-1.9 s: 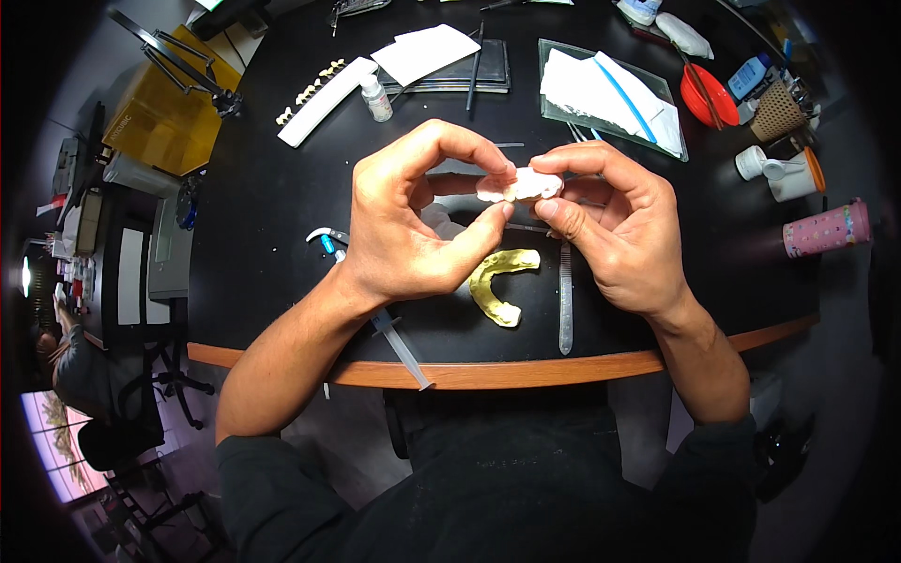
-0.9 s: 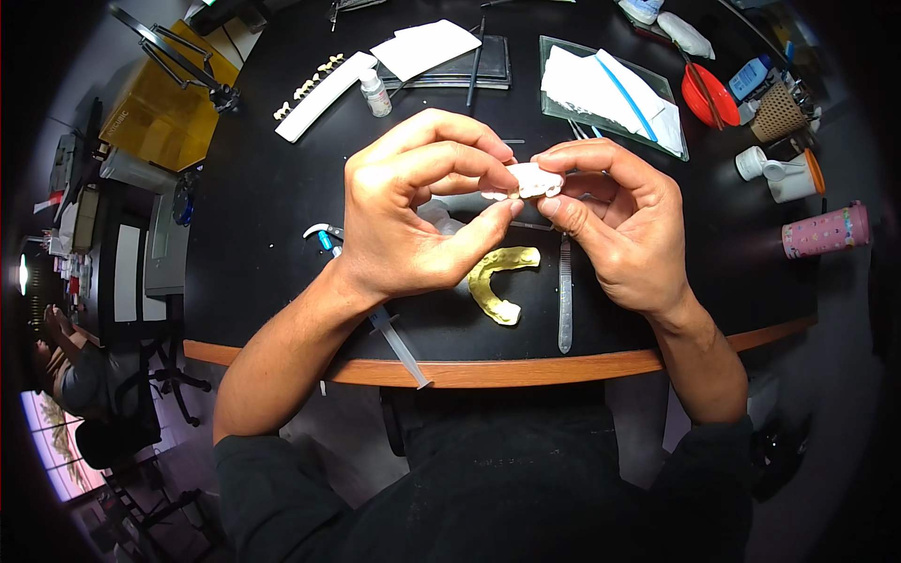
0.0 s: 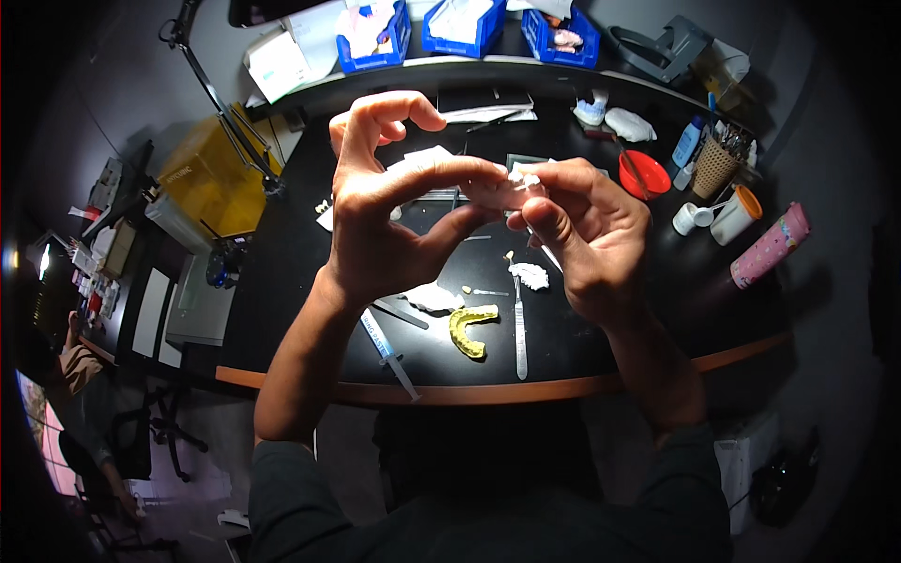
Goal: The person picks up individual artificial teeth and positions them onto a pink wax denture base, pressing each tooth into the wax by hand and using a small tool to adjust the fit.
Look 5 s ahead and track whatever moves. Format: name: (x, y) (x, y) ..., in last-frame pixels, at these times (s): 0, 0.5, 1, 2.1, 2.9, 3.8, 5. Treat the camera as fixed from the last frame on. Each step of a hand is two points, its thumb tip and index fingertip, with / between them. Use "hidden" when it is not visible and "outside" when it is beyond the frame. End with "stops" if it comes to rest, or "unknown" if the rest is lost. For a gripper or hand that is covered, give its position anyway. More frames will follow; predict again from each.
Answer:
pale pink dental model with teeth: (507, 193) (538, 181) (530, 166) (510, 251) (507, 258) (489, 235) (474, 214)
left hand: (486, 221)/(489, 174) (505, 217)/(509, 150) (500, 202)/(512, 145) (486, 263)/(493, 242) (494, 279)/(491, 248) (479, 257)/(477, 226) (463, 228)/(463, 202)
right hand: (523, 215)/(520, 181) (566, 212)/(568, 153) (554, 197)/(558, 143) (514, 259)/(515, 237) (513, 265)/(515, 247) (526, 250)/(520, 234) (535, 259)/(533, 250)

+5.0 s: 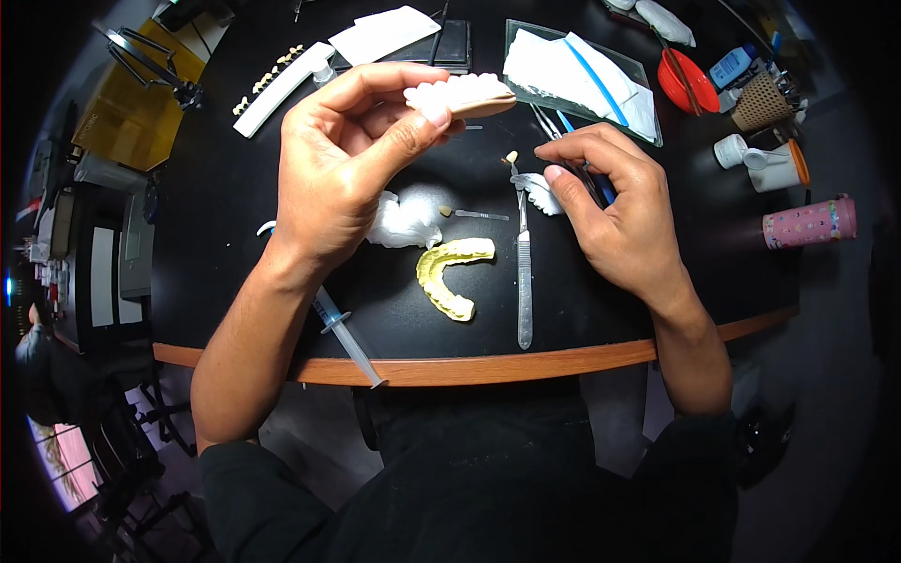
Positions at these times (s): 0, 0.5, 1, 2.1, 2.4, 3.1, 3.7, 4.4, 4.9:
pale pink dental model with teeth: (460, 97) (464, 109) (463, 114) (523, 170) (515, 157) (508, 178) (513, 183) (503, 181) (502, 178)
yellow dental arch cast: (441, 273) (441, 273) (516, 221) (564, 128) (561, 120) (545, 156) (538, 163) stops
left hand: (440, 120)/(441, 78) (450, 128)/(450, 88) (449, 133)/(453, 95) (493, 181)/(498, 137) (487, 171)/(495, 127) (487, 166)/(504, 135) (494, 171)/(506, 144) (484, 168)/(480, 138) (488, 162)/(486, 136)
right hand: (551, 172)/(549, 157) (453, 325)/(444, 244) (497, 275)/(500, 181) (618, 133)/(559, 109) (620, 139)/(560, 90) (564, 199)/(558, 119) (551, 211)/(549, 126) (535, 221)/(543, 126) (536, 222)/(549, 122)

